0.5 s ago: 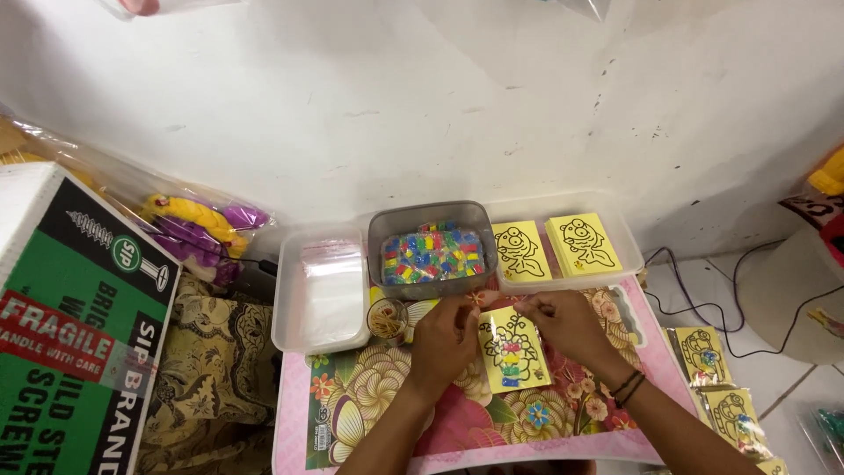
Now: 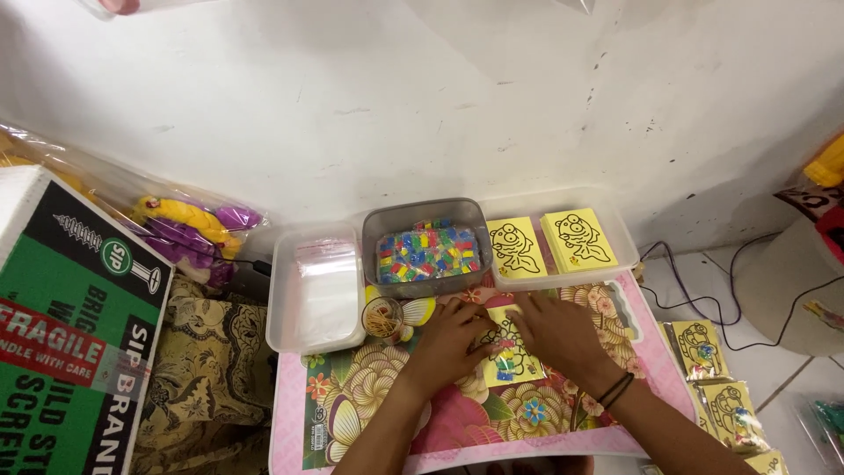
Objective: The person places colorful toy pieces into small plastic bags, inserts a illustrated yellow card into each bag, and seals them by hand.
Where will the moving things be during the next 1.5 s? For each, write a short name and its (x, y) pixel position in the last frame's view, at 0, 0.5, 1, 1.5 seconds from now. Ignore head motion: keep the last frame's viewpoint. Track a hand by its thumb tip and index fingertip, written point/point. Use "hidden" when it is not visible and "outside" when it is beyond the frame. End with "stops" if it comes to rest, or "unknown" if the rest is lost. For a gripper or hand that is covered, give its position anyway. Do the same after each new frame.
left hand: (500, 347)/(497, 333) (501, 349)/(497, 333) (501, 347)/(496, 331) (487, 321)/(486, 297)

